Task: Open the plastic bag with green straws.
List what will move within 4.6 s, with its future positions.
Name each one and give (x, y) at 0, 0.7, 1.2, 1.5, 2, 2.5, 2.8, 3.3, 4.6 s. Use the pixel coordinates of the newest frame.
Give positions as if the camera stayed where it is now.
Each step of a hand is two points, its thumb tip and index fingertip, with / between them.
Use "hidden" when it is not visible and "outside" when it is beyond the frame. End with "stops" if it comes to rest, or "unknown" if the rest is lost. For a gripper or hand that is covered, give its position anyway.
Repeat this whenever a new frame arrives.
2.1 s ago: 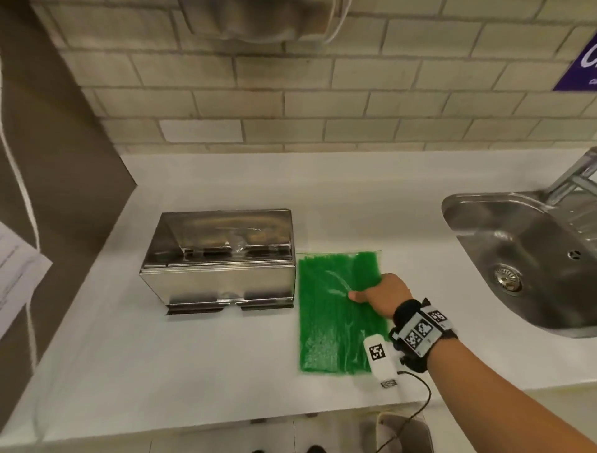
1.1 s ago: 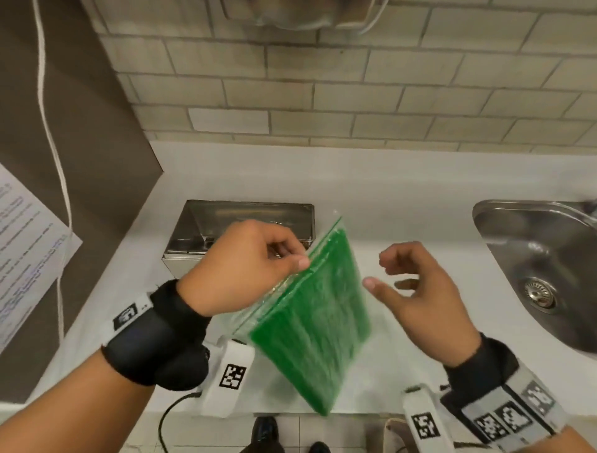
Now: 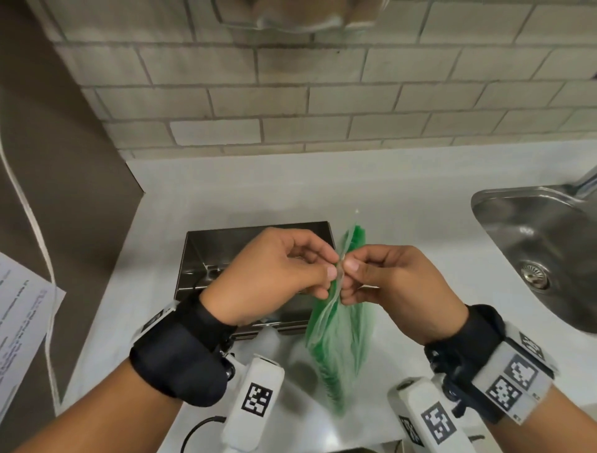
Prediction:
clear plastic zip bag: (340, 322) (362, 323) (357, 325) (358, 329) (354, 319) (366, 317) (364, 309) (362, 300) (365, 311)
bunch of green straws: (340, 325) (360, 323) (358, 328) (358, 332) (354, 322) (364, 322) (364, 309) (362, 300) (361, 297)
left hand: (333, 274)/(334, 263) (378, 276)/(357, 264) (351, 277)/(353, 267) (359, 277)/(366, 265) (356, 260)/(348, 253) (357, 270)/(360, 259) (330, 257)/(353, 267) (316, 258)/(334, 232) (359, 278)/(320, 210)
right hand: (345, 265)/(338, 274) (366, 261)/(362, 270) (365, 263)/(361, 276) (366, 251)/(358, 283) (357, 267)/(347, 272) (369, 267)/(374, 274) (396, 266)/(409, 262) (407, 252)/(387, 244) (388, 239)/(388, 242)

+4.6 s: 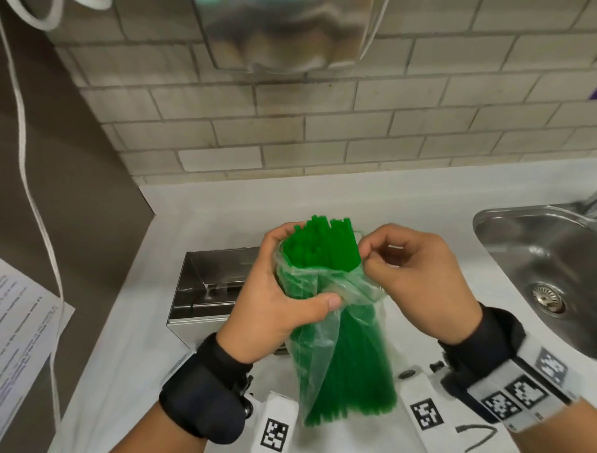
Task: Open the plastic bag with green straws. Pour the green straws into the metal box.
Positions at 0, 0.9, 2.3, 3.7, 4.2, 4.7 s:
clear plastic zip bag: (340, 332) (362, 299) (380, 236) (305, 219) (344, 181) (397, 156)
bunch of green straws: (338, 318) (363, 287) (318, 223) (272, 253) (270, 274) (270, 274)
left hand: (335, 299)/(302, 233) (321, 257)/(329, 228) (351, 255)/(359, 231) (210, 336)/(210, 242) (210, 337)/(210, 241) (214, 330)/(211, 240)
right hand: (366, 261)/(362, 264) (347, 307)/(372, 257) (413, 214)/(372, 212) (329, 170)/(316, 173) (374, 105)/(353, 117) (447, 128)/(459, 127)

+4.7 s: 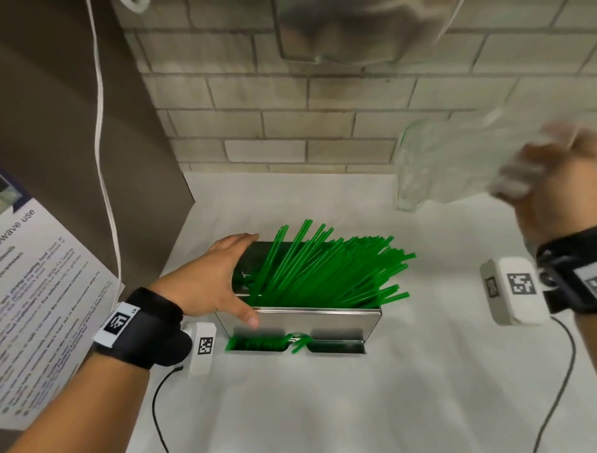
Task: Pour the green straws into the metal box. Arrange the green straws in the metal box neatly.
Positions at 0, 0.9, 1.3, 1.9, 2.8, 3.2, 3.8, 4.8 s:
clear plastic zip bag: (462, 159) (388, 218) stops
bunch of green straws: (326, 271) (319, 267) (239, 218) (283, 210) (410, 136) (377, 192) (333, 228) (270, 239)
left hand: (262, 321)/(259, 231) (312, 295)/(308, 288) (273, 211)/(261, 233) (281, 175)/(272, 119) (354, 303)/(363, 308) (319, 293)/(331, 293) (274, 271)/(296, 276) (312, 408)/(318, 353)
right hand: (532, 131)/(541, 131) (333, 288)/(328, 287) (322, 281)/(315, 274) (291, 261)/(287, 255) (369, 135)/(372, 150) (341, 193)/(344, 211) (306, 231)/(310, 243) (257, 266)/(266, 264)

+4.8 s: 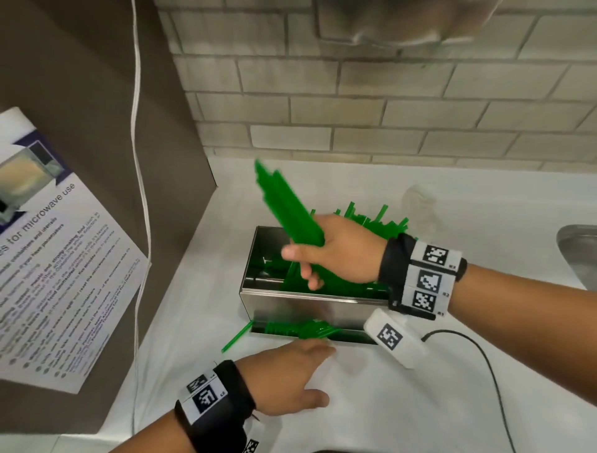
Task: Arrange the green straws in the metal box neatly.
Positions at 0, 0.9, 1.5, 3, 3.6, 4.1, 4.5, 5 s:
bunch of green straws: (298, 224) (322, 248) (341, 251) (318, 212) (344, 246) (361, 242) (346, 238) (291, 187)
left hand: (331, 394)/(338, 342) (277, 268)/(291, 253) (338, 261)/(337, 256) (247, 158)/(267, 155) (294, 221)/(301, 223) (348, 262)/(343, 257) (347, 263)/(343, 264) (315, 157)/(309, 174)
right hand: (285, 251)/(293, 249) (342, 277)/(328, 283) (348, 275)/(344, 266) (289, 220)/(302, 228) (318, 291)/(331, 300) (346, 288)/(338, 296) (347, 290)/(349, 298) (320, 244)/(324, 230)

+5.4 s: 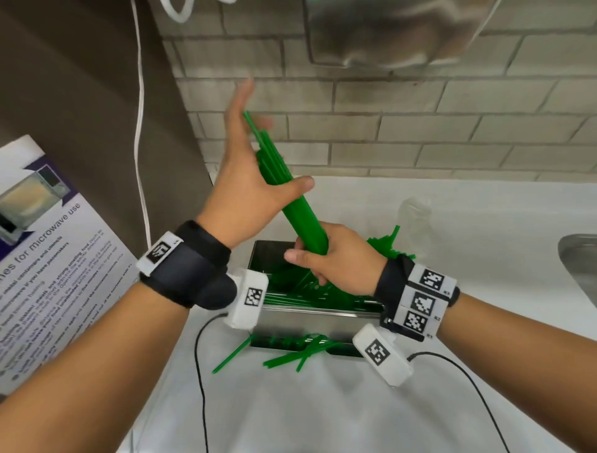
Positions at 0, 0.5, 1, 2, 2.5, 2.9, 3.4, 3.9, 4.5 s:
bunch of green straws: (297, 207) (311, 216) (367, 151) (349, 270) (357, 262) (351, 252) (316, 237) (273, 153) (305, 208)
left hand: (310, 181)/(262, 93) (289, 156)/(299, 137) (293, 197)/(323, 214) (326, 286)/(297, 283) (329, 281)/(337, 290) (337, 284)/(329, 283) (333, 247)/(332, 260) (291, 147)/(293, 151) (322, 188)/(330, 184)
right hand: (287, 254)/(298, 253) (285, 238)/(303, 240) (318, 144)/(325, 166) (320, 323)/(329, 318) (328, 307)/(335, 298) (338, 290)/(346, 290) (327, 297)/(341, 308) (334, 295)/(319, 285) (334, 159)/(330, 140)

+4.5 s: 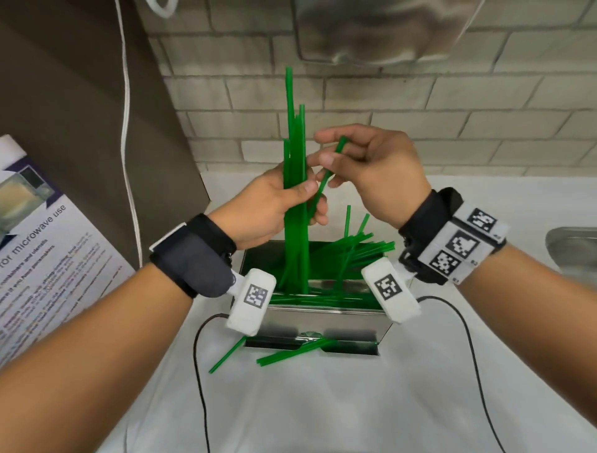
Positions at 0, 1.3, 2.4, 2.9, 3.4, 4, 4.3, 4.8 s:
bunch of green straws: (297, 205) (298, 268) (307, 274) (307, 274) (307, 274) (318, 279) (338, 274) (340, 271)
single green straw: (228, 355) (228, 355) (283, 235) (293, 236) (297, 264) hidden hidden hidden
pair of green straws: (353, 229) (353, 229) (353, 229) (353, 229) (353, 229) (353, 229) (353, 229) (377, 216)
left hand: (313, 185)/(322, 182) (274, 241)/(278, 247) (285, 198)/(296, 201) (268, 177)/(274, 178) (270, 248)/(245, 253) (308, 262)/(309, 243) (319, 278)/(299, 271) (325, 280)/(332, 251)
right hand: (325, 156)/(320, 137) (282, 300)/(300, 282) (318, 279)/(341, 292) (315, 286)/(308, 263) (332, 294)/(324, 289) (346, 270)/(330, 270) (353, 222)/(367, 194) (378, 192)/(380, 187)

